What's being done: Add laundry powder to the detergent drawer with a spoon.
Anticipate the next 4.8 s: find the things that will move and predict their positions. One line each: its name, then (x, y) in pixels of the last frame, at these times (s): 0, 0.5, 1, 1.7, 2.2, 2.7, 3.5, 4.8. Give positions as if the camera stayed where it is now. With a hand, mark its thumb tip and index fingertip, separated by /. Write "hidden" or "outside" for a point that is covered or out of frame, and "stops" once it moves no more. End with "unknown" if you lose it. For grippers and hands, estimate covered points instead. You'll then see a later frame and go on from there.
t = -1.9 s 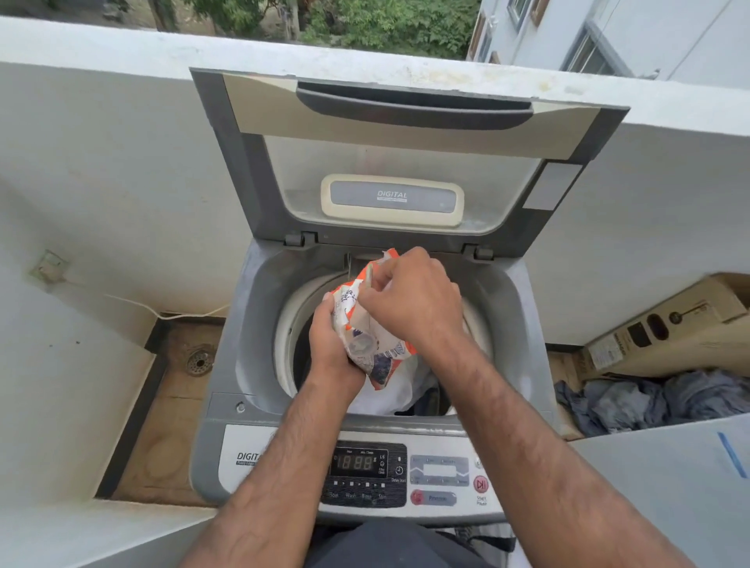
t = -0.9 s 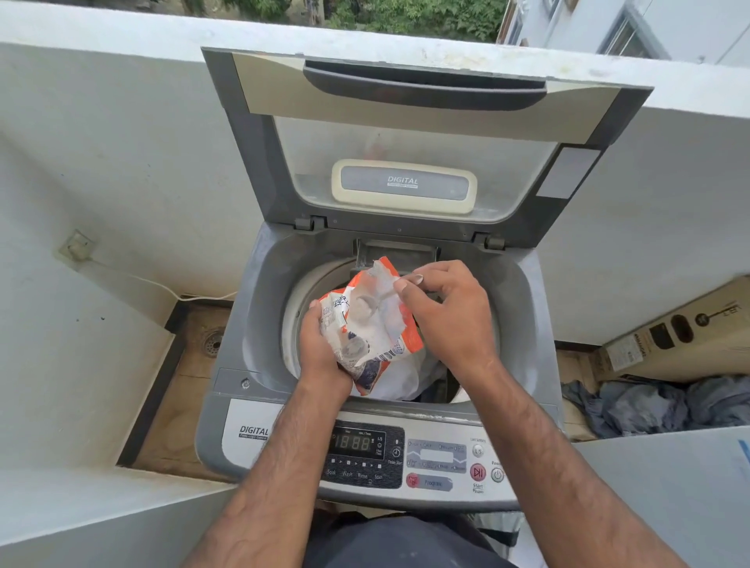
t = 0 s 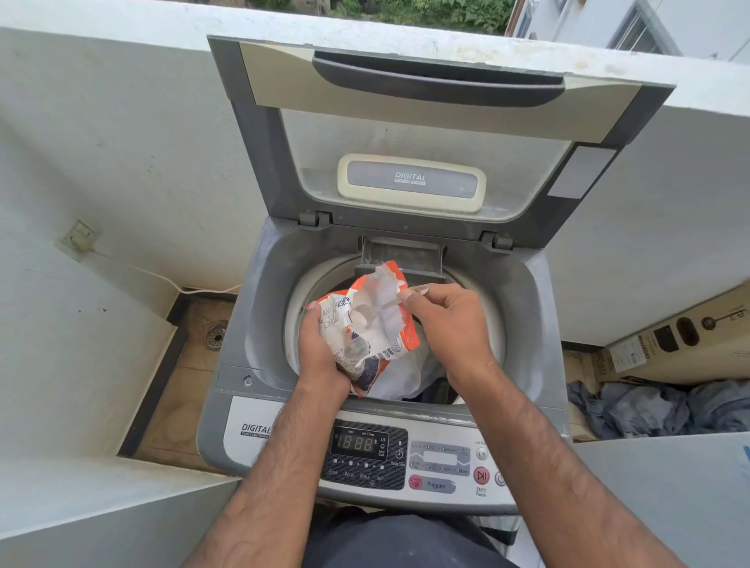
orange and white laundry powder packet: (367, 327) (356, 325) (339, 327) (340, 324) (339, 326) (342, 328) (340, 330) (349, 327)
small metal spoon: (390, 303) (399, 288) (410, 247) (386, 258) (393, 241) (371, 270) (358, 302) (401, 251)
left hand: (321, 302)/(355, 298) (315, 304)/(339, 298) (299, 310)/(326, 300) (308, 305)/(332, 297) (310, 314)/(332, 303) (305, 307)/(333, 300) stops
right hand: (404, 291)/(400, 311) (436, 277)/(431, 279) (436, 243)/(437, 246) (398, 262)/(393, 264) (412, 250)/(412, 264) (392, 266)/(382, 271) (376, 302)/(363, 307) (430, 253)/(424, 253)

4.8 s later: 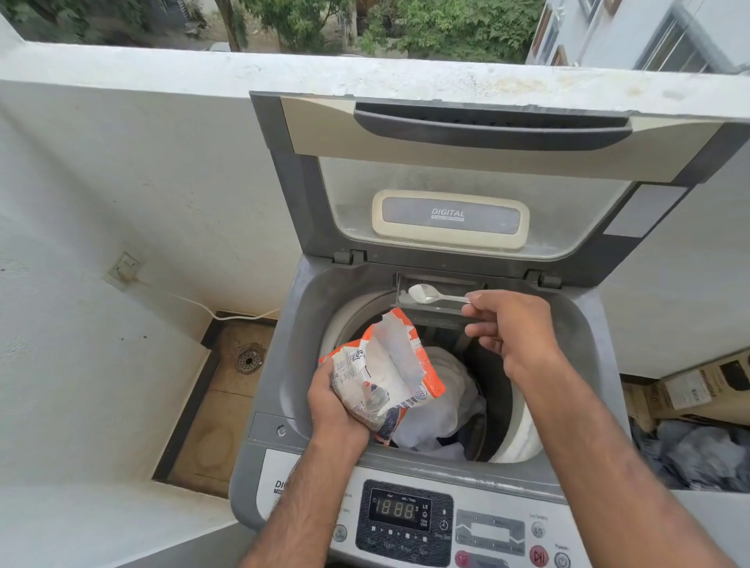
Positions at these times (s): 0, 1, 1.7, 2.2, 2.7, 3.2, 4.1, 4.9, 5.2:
orange and white laundry powder packet: (384, 372) (383, 375) (382, 372) (369, 377) (382, 373) (462, 371) (547, 463) outside outside
small metal spoon: (442, 296) (430, 296) (424, 324) (377, 371) (391, 357) (504, 358) (622, 518) hidden hidden
left hand: (338, 355)/(366, 347) (336, 356)/(364, 348) (337, 354)/(365, 347) (337, 356)/(368, 348) (346, 355)/(380, 341) (440, 346)/(477, 336) (516, 409)/(563, 418) outside outside
right hand: (473, 299)/(466, 298) (444, 297)/(438, 293) (452, 309)/(436, 314) (391, 363)/(380, 363) (413, 348)/(429, 313) (516, 430)/(494, 343) (572, 519)/(579, 447) outside unknown

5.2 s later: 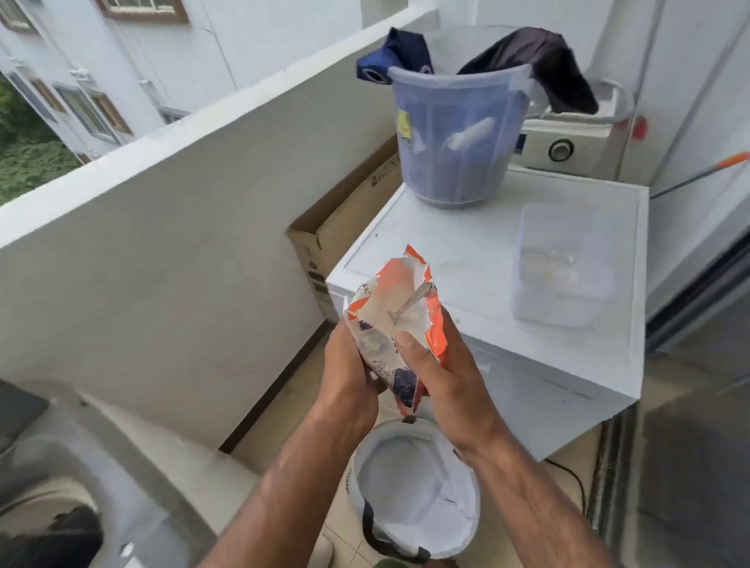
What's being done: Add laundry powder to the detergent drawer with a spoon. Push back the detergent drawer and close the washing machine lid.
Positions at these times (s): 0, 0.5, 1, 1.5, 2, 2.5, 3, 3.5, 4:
orange and white laundry powder packet: (397, 327) (581, 199) (574, 235) (569, 260) (577, 255) (577, 255) hidden hidden hidden
small metal spoon: (411, 302) (636, 152) (608, 201) (607, 208) (605, 216) (604, 227) hidden hidden hidden
left hand: (359, 303)/(390, 308) (545, 182)/(569, 196) (570, 211)/(555, 234) (569, 233)/(580, 243) (564, 200)/(564, 209) (364, 214)/(362, 228) (94, 353)/(83, 340) outside outside
right hand: (399, 328)/(407, 284) (592, 179)/(592, 159) (577, 237)/(573, 211) (580, 259)/(575, 237) (584, 216)/(617, 175) (372, 227)/(380, 177) (123, 344)/(112, 279) outside outside

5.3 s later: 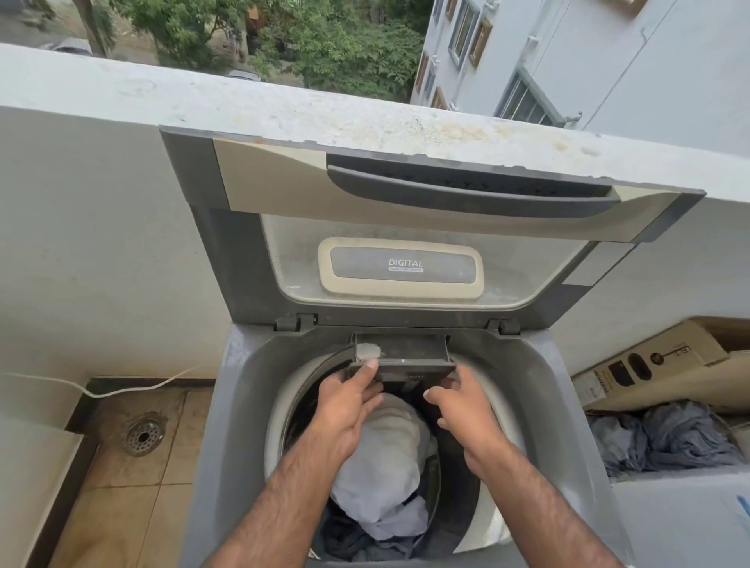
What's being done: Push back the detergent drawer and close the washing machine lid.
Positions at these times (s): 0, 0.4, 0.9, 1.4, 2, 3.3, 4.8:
gray and beige washing machine lid: (416, 237) (416, 237) (416, 237) (416, 237) (424, 257) (443, 288) (422, 466)
left hand: (376, 364)/(374, 368) (373, 346)/(370, 351) (378, 341)/(371, 347) (380, 349)/(381, 352) (468, 232)/(478, 209) (487, 286)/(460, 287) outside
right hand: (429, 400)/(430, 370) (420, 375)/(427, 353) (416, 365)/(424, 356) (423, 370)/(443, 338) (535, 267)/(542, 214) (539, 293)/(543, 291) (468, 553)/(474, 559)

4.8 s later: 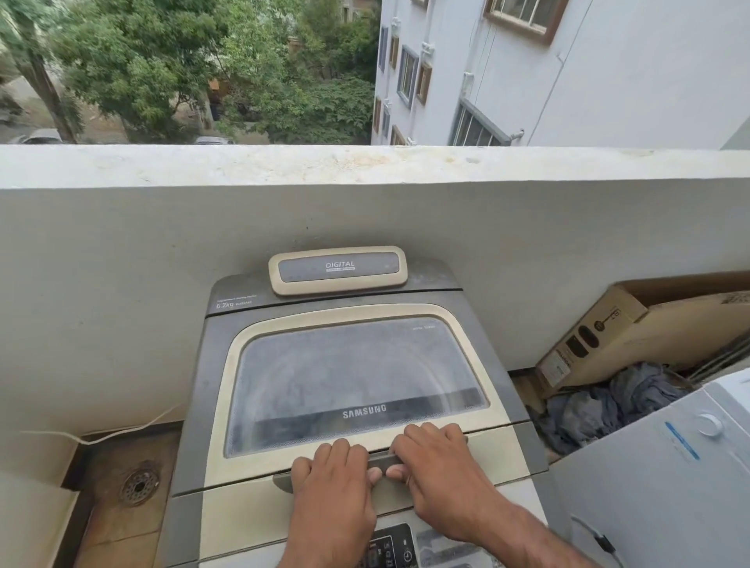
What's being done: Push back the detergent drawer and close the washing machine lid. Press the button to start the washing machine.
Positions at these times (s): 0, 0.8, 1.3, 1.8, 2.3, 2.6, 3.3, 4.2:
left hand: (375, 483)/(364, 496) (373, 450)/(363, 468) (372, 460)/(360, 460) (372, 487)/(359, 450) (345, 509)/(324, 453) (343, 509)/(323, 454) (343, 506)/(322, 453) (324, 500)/(321, 453)
right hand: (397, 462)/(404, 469) (386, 455)/(394, 459) (390, 459)/(394, 451) (406, 487)/(395, 435) (477, 537)/(485, 468) (495, 565)/(496, 501) outside/(518, 539) outside/(518, 543)

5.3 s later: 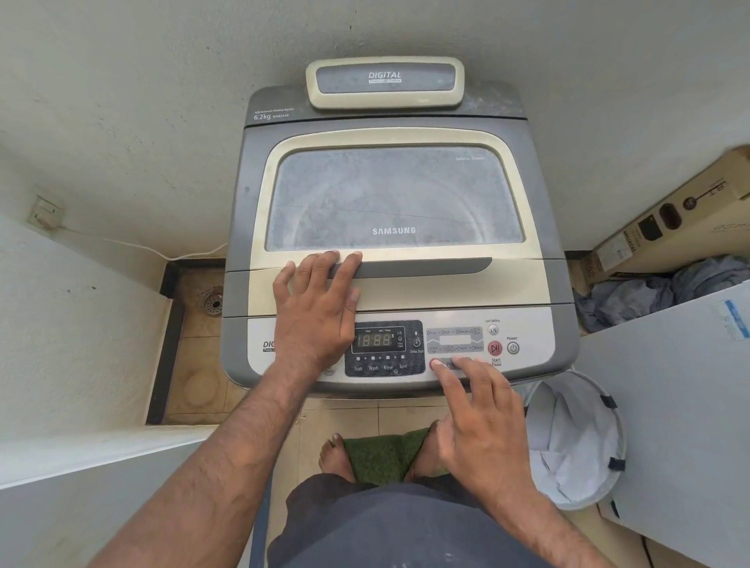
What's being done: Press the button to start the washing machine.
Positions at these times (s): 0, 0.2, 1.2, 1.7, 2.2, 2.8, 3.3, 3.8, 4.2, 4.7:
right hand: (457, 427)/(443, 368) (462, 413)/(444, 365) (461, 416)/(443, 364) (466, 404)/(446, 364) (467, 406)/(444, 365) (467, 400)/(446, 363) stops

